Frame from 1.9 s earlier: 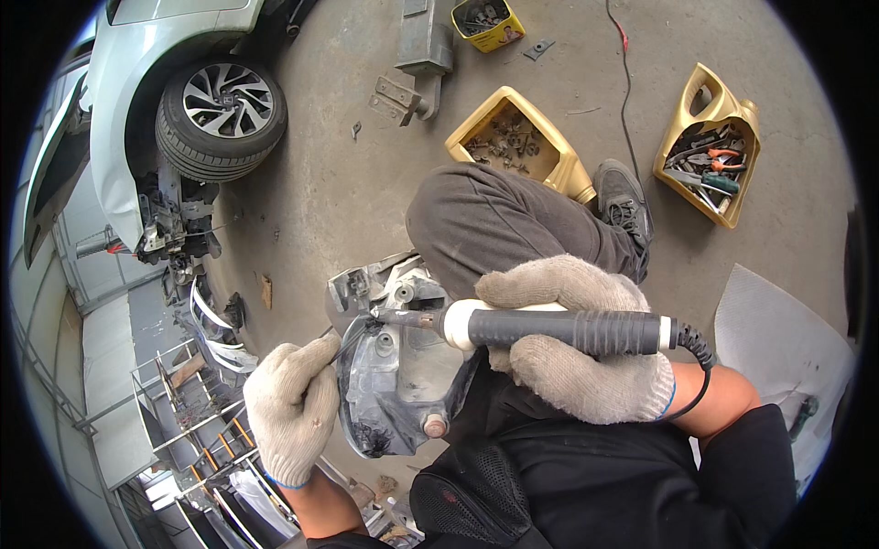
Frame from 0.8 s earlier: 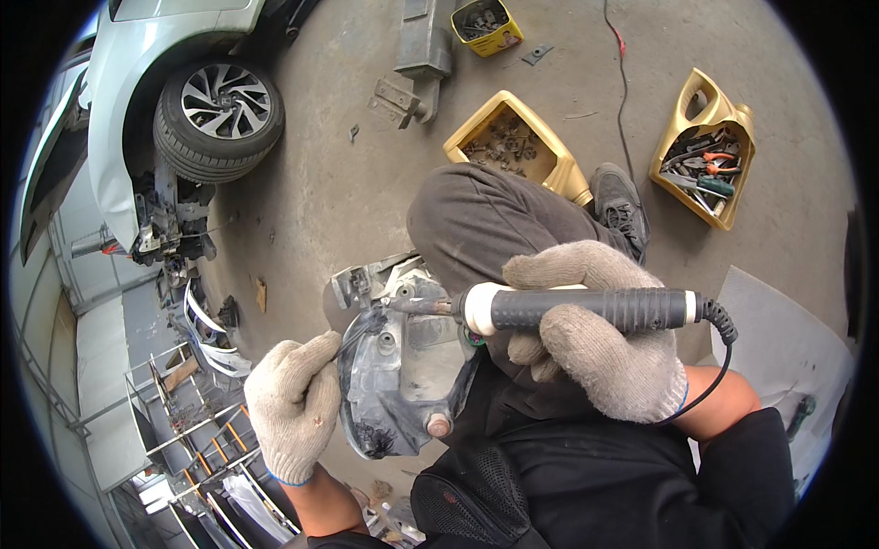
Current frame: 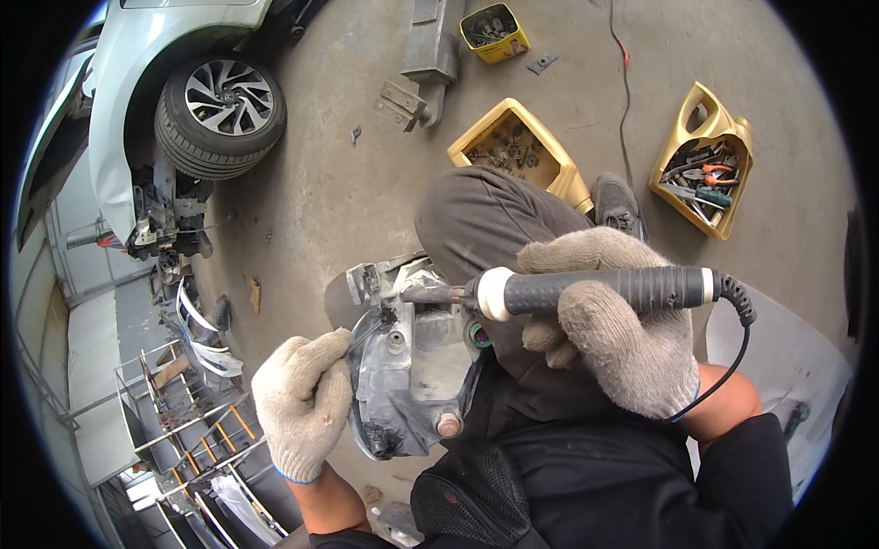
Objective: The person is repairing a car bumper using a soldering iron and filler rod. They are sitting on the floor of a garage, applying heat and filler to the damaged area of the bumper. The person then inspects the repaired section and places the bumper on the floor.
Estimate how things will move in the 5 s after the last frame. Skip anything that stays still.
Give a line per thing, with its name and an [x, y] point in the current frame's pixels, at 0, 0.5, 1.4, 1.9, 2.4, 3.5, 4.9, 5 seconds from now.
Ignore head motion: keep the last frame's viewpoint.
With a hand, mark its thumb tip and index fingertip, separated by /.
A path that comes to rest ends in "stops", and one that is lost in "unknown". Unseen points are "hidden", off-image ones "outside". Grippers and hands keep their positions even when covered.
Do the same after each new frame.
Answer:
black and white soldering iron: [560, 292] [529, 358] [481, 403] [530, 392] [559, 339] [538, 314] [557, 263] [569, 248]
thin black filler rod: [350, 343] [343, 346] [370, 306] [376, 309] [355, 313] [341, 317] stops
left hand: [335, 363]/[340, 337] [329, 364]/[330, 337] [375, 328]/[373, 311] [376, 333]/[377, 316] [358, 332]/[358, 315] [345, 334]/[348, 320] stops
right hand: [555, 289]/[528, 253] [507, 397]/[507, 324] [456, 424]/[494, 353] [507, 461]/[575, 316] [594, 396]/[568, 372] [594, 353]/[550, 316] [606, 282]/[563, 237] [623, 263]/[569, 213]

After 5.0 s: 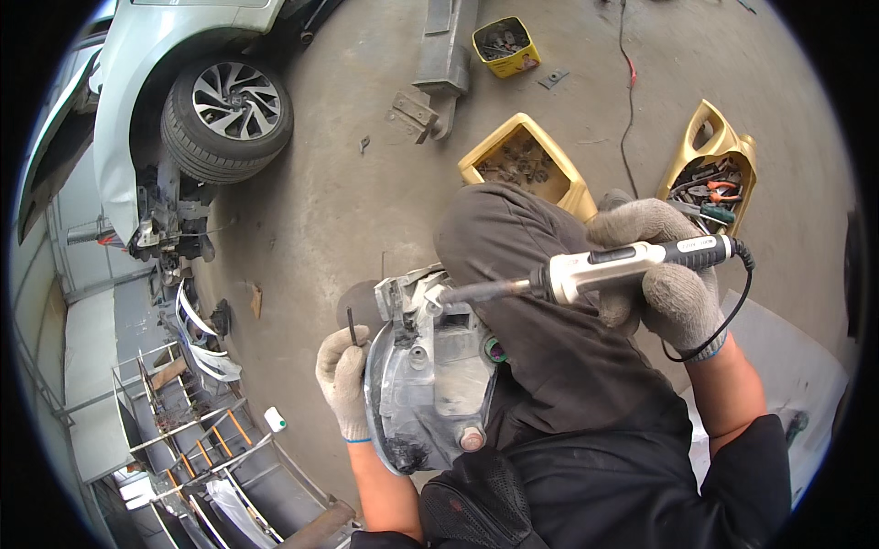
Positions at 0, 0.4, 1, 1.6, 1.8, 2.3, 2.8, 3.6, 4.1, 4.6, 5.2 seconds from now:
black and white soldering iron: [591, 272] [587, 303] [579, 315] [580, 322] [581, 331] [569, 351] [569, 344] [579, 339] [569, 345] [567, 347] [558, 350]
thin black filler rod: [352, 331] [358, 371] [361, 360] [362, 360] [362, 359] [362, 359] [364, 360] [367, 356] [375, 351] [379, 350] [383, 348]
left hand: [355, 352]/[355, 337] [336, 396]/[345, 368] [342, 381]/[349, 358] [347, 381]/[352, 358] [348, 380]/[353, 357] [350, 381]/[352, 357] [347, 381]/[351, 359] [351, 379]/[357, 355] [360, 371]/[366, 352] [362, 370]/[369, 351] [369, 365]/[375, 349]
right hand: [642, 287]/[590, 237] [626, 310]/[569, 271] [617, 298]/[557, 281] [618, 309]/[563, 290] [612, 344]/[572, 290] [578, 374]/[566, 320] [586, 352]/[558, 327] [600, 350]/[579, 308] [581, 361]/[563, 305] [585, 368]/[563, 316] [588, 363]/[562, 323]

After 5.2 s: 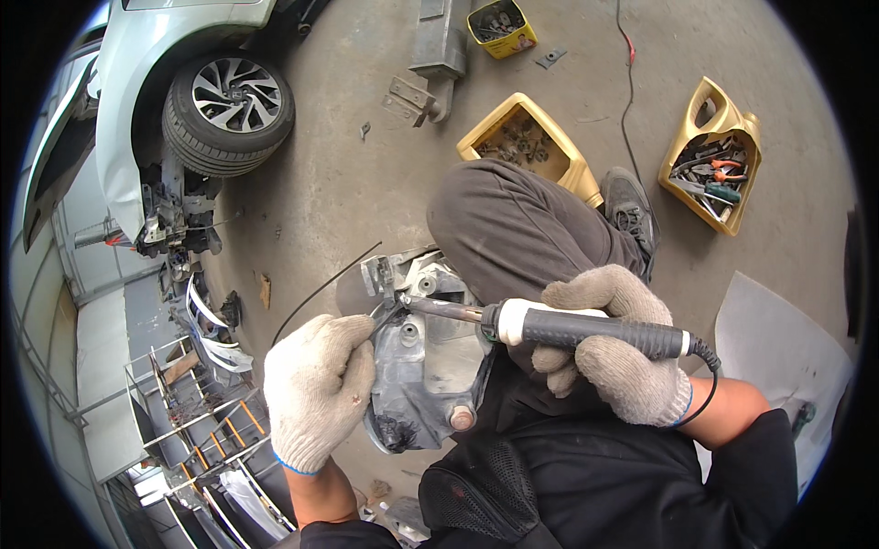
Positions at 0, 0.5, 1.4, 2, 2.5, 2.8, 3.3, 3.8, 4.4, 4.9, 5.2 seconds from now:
black and white soldering iron: [549, 327] [546, 331] [543, 333] [543, 333] [542, 332] [541, 331] [540, 332] [539, 333] [538, 336] [543, 353] [539, 360]
right hand: [579, 340]/[553, 298] [577, 346]/[552, 301] [577, 348]/[550, 302] [574, 350]/[549, 300] [575, 351]/[548, 302] [574, 351]/[548, 302] [570, 353]/[545, 302] [569, 354]/[546, 303] [566, 361]/[548, 310] [565, 386]/[555, 325] [557, 403]/[552, 321]

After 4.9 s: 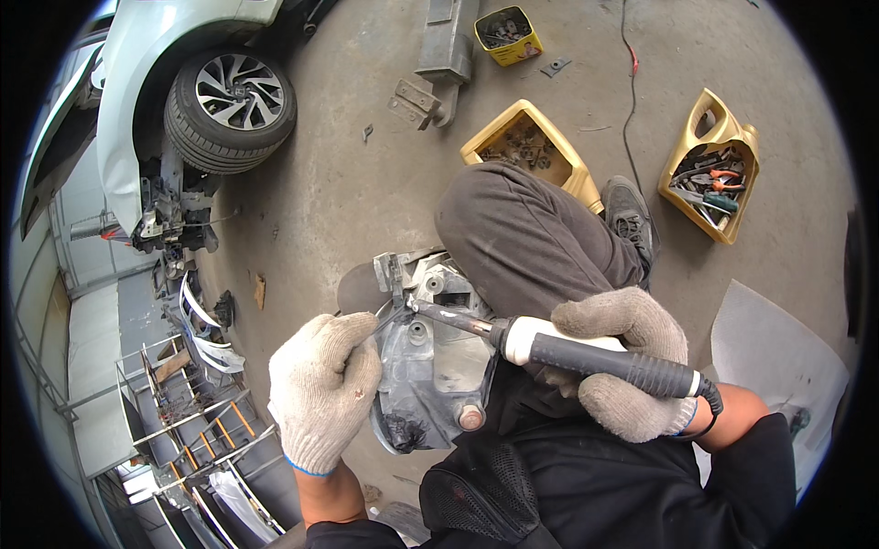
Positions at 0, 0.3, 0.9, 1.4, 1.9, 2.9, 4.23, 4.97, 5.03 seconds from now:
black and white soldering iron: [555, 350] [553, 356] [557, 335] [557, 337] [556, 331] [553, 335] [550, 369] [537, 386] [535, 386]
right hand: [576, 382]/[567, 322] [570, 398]/[565, 317] [588, 359]/[567, 307] [586, 363]/[568, 310] [589, 344]/[563, 301] [585, 352]/[559, 304] [574, 400]/[550, 347] [550, 417]/[522, 364] [551, 418]/[524, 365]

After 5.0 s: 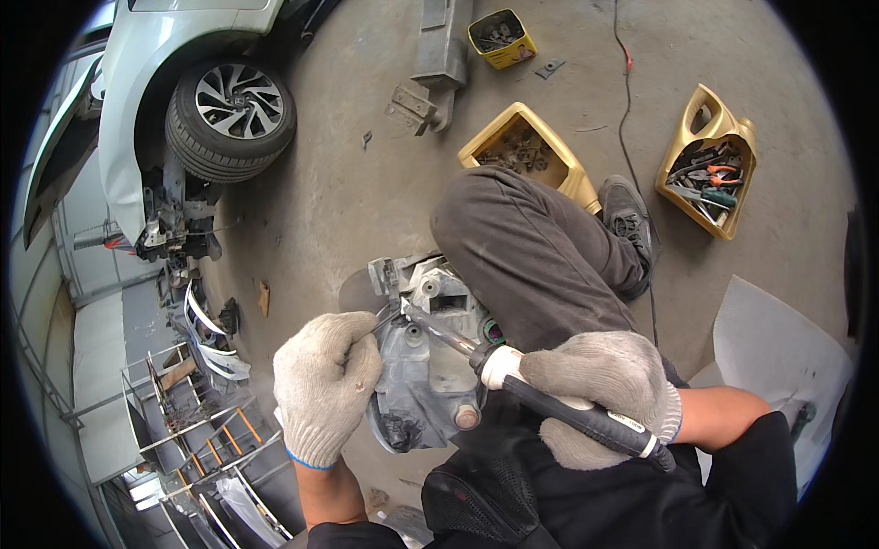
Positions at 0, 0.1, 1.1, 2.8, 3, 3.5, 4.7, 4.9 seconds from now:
black and white soldering iron: [529, 384] [527, 384] [524, 388] [515, 396] [516, 396] [514, 395] [548, 338] [552, 324]
right hand: [544, 415]/[513, 362] [545, 416]/[514, 364] [539, 424]/[503, 364] [530, 439]/[512, 393] [532, 439]/[512, 394] [532, 442]/[510, 393] [544, 360]/[542, 298] [551, 351]/[552, 305]

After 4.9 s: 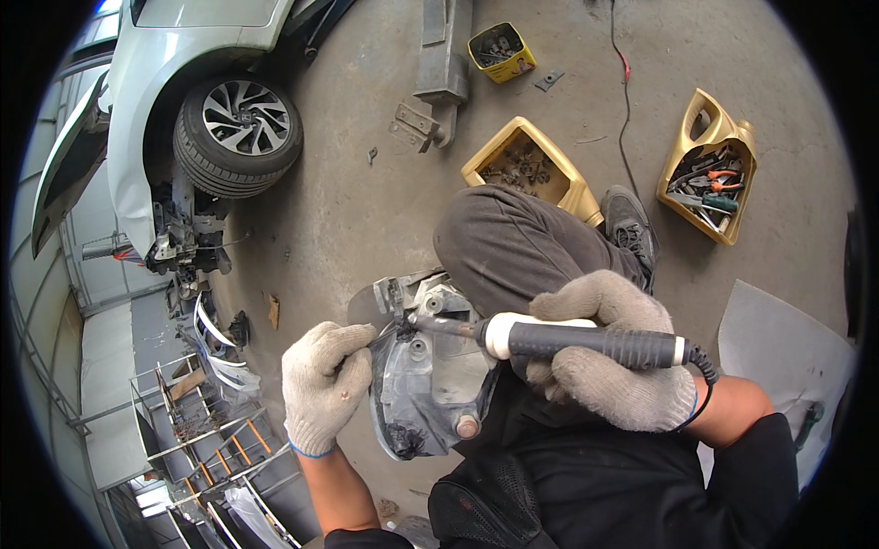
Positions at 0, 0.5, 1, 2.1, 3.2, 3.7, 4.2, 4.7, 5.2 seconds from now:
black and white soldering iron: [548, 339] [552, 327] [550, 323] [534, 375] [558, 317] [567, 359] [572, 338] [555, 348] [549, 340]
thin black filler rod: [376, 339] [373, 336] [378, 336] [344, 335] [328, 310] [345, 312] [355, 309] stops
left hand: [357, 354]/[365, 333] [355, 353]/[363, 331] [363, 354]/[371, 333] [339, 348]/[338, 333] [336, 317]/[327, 308] [352, 322]/[345, 309] [358, 322]/[352, 309] stops
right hand: [546, 365]/[549, 321] [568, 336]/[554, 294] [565, 327]/[551, 298] [526, 394]/[541, 352] [559, 304]/[545, 277] [607, 416]/[590, 357] [632, 388]/[575, 393] [618, 390]/[552, 391] [621, 374]/[549, 390]

